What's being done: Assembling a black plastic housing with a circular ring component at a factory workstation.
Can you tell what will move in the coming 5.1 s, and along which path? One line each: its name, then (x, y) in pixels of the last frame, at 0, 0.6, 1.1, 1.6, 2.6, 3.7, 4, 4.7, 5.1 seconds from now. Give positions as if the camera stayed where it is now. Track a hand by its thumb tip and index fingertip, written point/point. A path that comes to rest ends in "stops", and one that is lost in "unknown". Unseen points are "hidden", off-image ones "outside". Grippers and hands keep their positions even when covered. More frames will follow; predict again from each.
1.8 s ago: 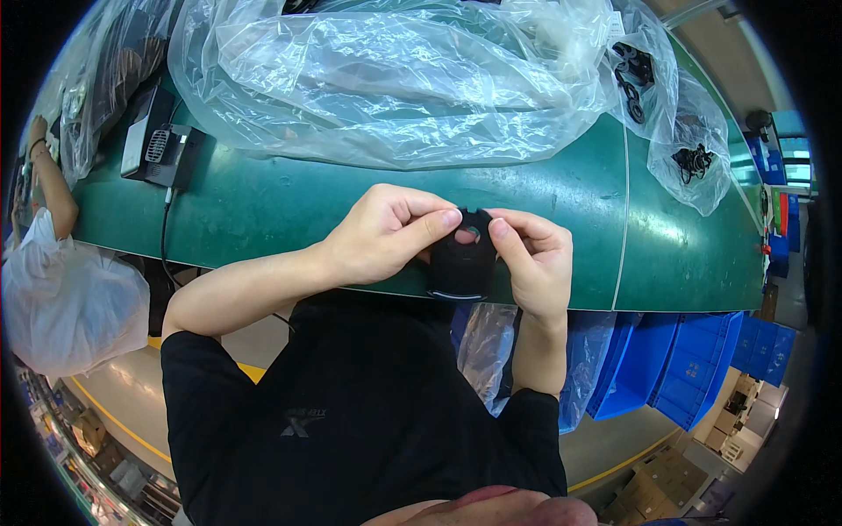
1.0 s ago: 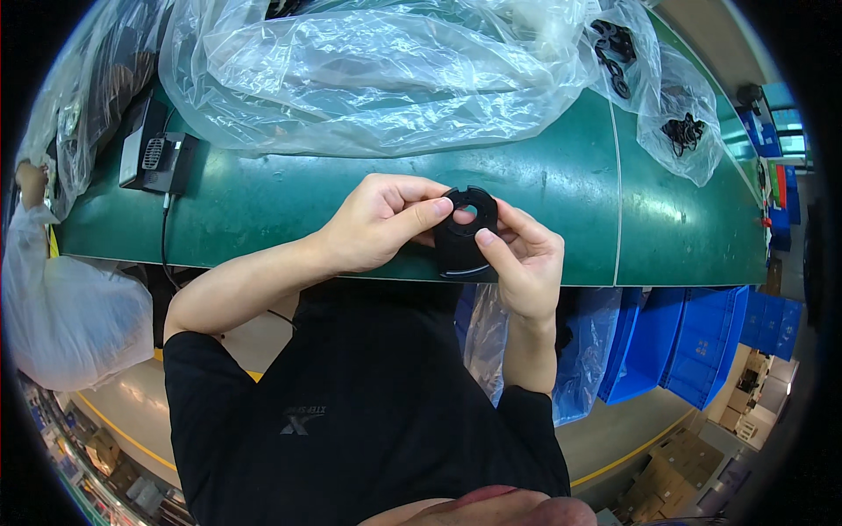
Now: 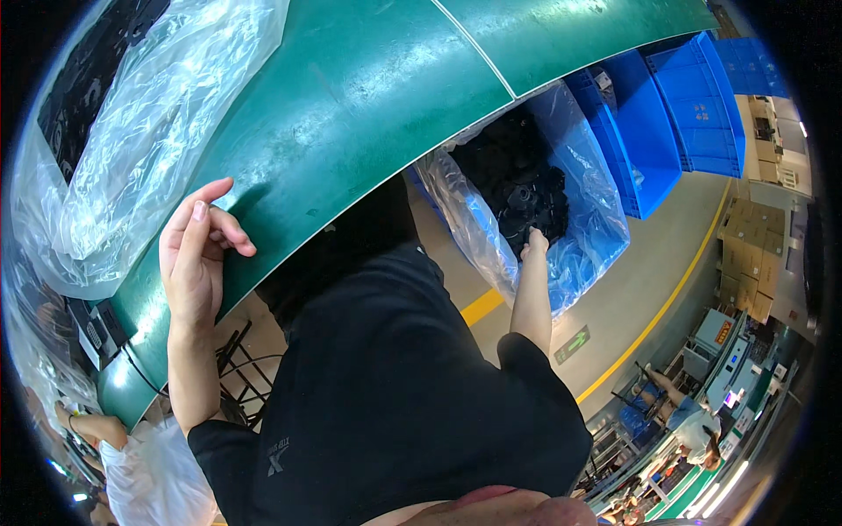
black plastic housing: hidden hidden (149, 12) (138, 9) (213, 178) (217, 182) (215, 178) (243, 183) (243, 181)
flat black plastic ring: hidden hidden hidden hidden outside (204, 163) (202, 158) (227, 166) (229, 164)
left hand: (199, 198)/(231, 176) (249, 210)/(274, 190) (239, 196)/(258, 176) (233, 191)/(253, 170) (182, 166)/(202, 149) (190, 177)/(206, 141) (183, 172)/(204, 138) (208, 180)/(232, 161) (213, 176)/(237, 158)
right hand: (535, 224)/(534, 228) (615, 97)/(622, 78) (163, 9)/outside (144, 12)/(139, 4) outside (210, 130)/(213, 121) (212, 138)/(214, 125) outside outside

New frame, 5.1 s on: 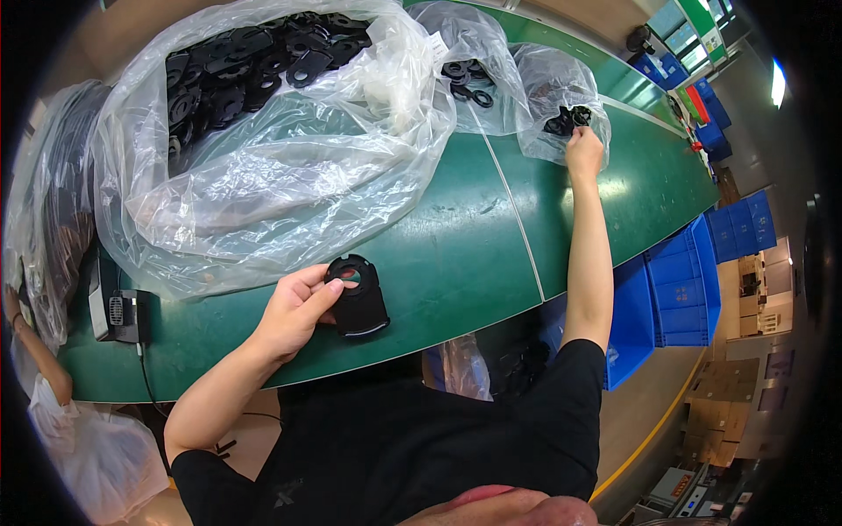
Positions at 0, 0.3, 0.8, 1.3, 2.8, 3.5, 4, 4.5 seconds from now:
black plastic housing: (357, 296) (356, 297) (356, 302) (357, 300) (352, 291) (358, 294) (353, 296) (361, 313)
black C-shaped ring: hidden hidden hidden (579, 147) (440, 260) (354, 274) (349, 275) (362, 290)
left hand: (338, 280)/(354, 274) (340, 283)/(354, 278) (341, 285)/(355, 279) (341, 283)/(355, 279) (332, 274)/(350, 269) (340, 286)/(361, 265) (342, 278)/(360, 266) (349, 297)/(355, 292)
right hand: (572, 128)/(576, 127) (580, 133)/(583, 129) (579, 133)/(583, 134) (586, 135)/(590, 133) (438, 273)/(449, 227) (364, 297)/(359, 239) (359, 298)/(353, 248) (361, 281)/(354, 270)

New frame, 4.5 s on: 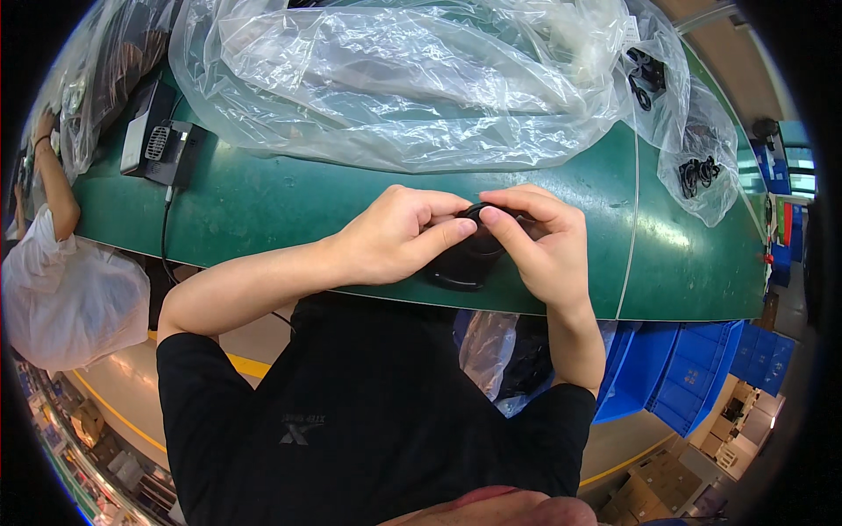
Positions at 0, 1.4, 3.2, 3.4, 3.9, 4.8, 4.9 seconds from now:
black plastic housing: (468, 249) (469, 228) (476, 229) (471, 229) (467, 224) (437, 249) (436, 252)
flat black plastic ring: hidden (476, 206) (481, 223) (476, 215) (473, 209) hidden hidden
black C-shaped ring: (482, 224) (475, 206) (481, 221) (476, 215) (473, 208) (443, 222) (442, 222)
left hand: (464, 225)/(466, 221) (463, 226)/(475, 201) (454, 239)/(472, 211) (456, 239)/(471, 211) (457, 235)/(468, 205) (454, 224)/(463, 214) (452, 224)/(459, 215)
right hand: (488, 215)/(484, 198) (481, 229)/(505, 187) (486, 245)/(501, 232) (483, 242)/(500, 228) (491, 231)/(515, 185) (468, 231)/(471, 209) (468, 233)/(470, 212)

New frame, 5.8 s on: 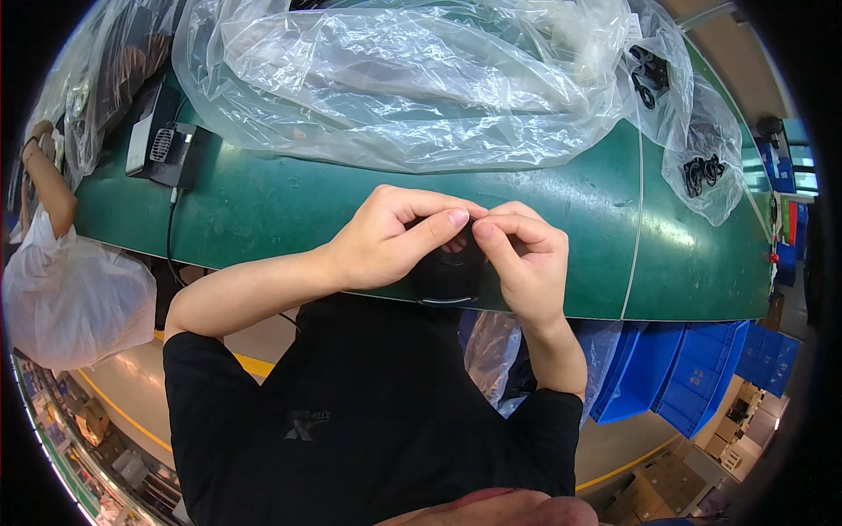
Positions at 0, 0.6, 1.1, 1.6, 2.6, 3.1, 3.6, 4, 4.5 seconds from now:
black plastic housing: (449, 262) (481, 238) (478, 240) (469, 270) (538, 364) hidden hidden hidden hidden
flat black plastic ring: (454, 242) (489, 217) (486, 220) (474, 250) (544, 360) hidden hidden hidden hidden
black C-shaped ring: (454, 241) (489, 215) (486, 219) (474, 248) (544, 360) hidden hidden hidden hidden
left hand: (462, 216)/(484, 214) (470, 233)/(487, 223) (464, 222)/(479, 223) (464, 228)/(472, 233) (442, 245)/(462, 251) (436, 230)/(452, 234) (461, 240)/(474, 233) (463, 253)/(476, 249) (450, 215)/(461, 181)
right hand: (483, 225)/(480, 225) (497, 225)/(508, 195) (504, 231)/(500, 210) (494, 238)/(484, 226) (541, 365)/(541, 360) (546, 372)/(546, 368) (608, 219)/(606, 186) outside outside

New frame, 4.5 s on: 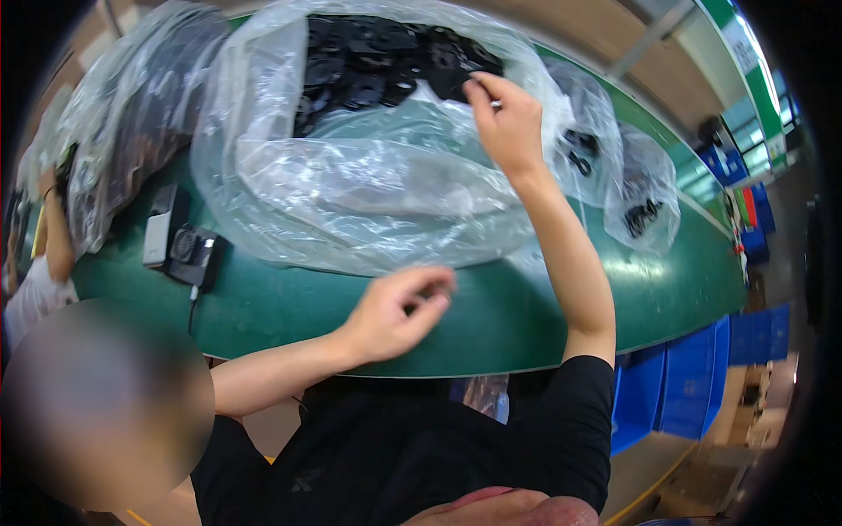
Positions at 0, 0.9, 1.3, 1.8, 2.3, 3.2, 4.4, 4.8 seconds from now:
black plastic housing: (453, 84) (459, 320) (453, 309) (446, 312) (459, 320) stops
flat black plastic ring: hidden (577, 157) (587, 171) (449, 287) (457, 297) (446, 299) stops
left hand: (438, 305)/(443, 278) (445, 300)/(451, 289) (439, 282)/(451, 274) (436, 277)/(453, 271) (452, 299)/(464, 283) (439, 298)/(448, 293) (443, 301)/(450, 293) unknown
right hand: (474, 88)/(473, 81) (578, 165)/(583, 164) (590, 181)/(592, 176) (457, 315)/(455, 294) (469, 298)/(467, 281) (626, 220)/(627, 217) (658, 221)/(654, 220) (653, 215)/(655, 215)

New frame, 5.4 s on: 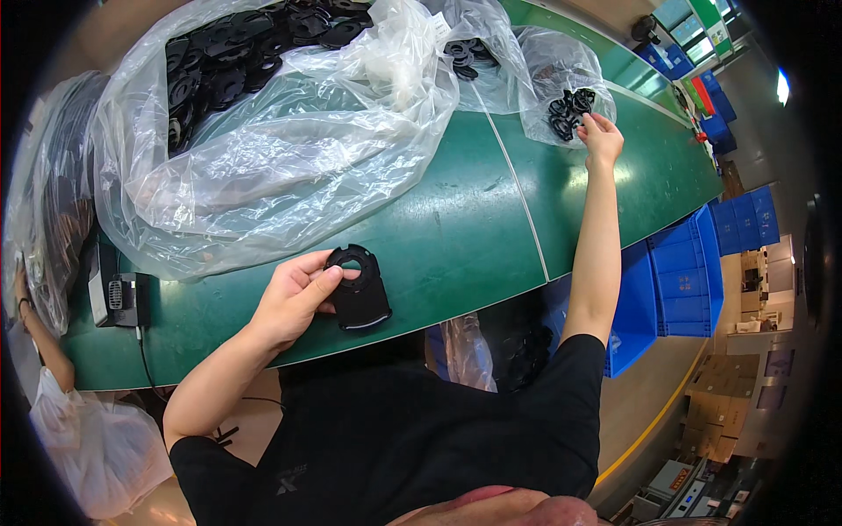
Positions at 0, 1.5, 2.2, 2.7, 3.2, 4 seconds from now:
black C-shaped ring: (578, 124) (435, 229) (364, 255) (364, 257) (365, 271) (372, 276)
left hand: (339, 267)/(354, 258) (335, 260)/(351, 253) (337, 262)/(360, 246) (343, 269)/(360, 241) (348, 277)/(365, 266) (347, 283)/(355, 273)
right hand: (586, 114)/(590, 114) (446, 232)/(449, 197) (371, 280)/(353, 232) (367, 280)/(351, 236) (359, 266)/(351, 236) (360, 270)/(351, 256)

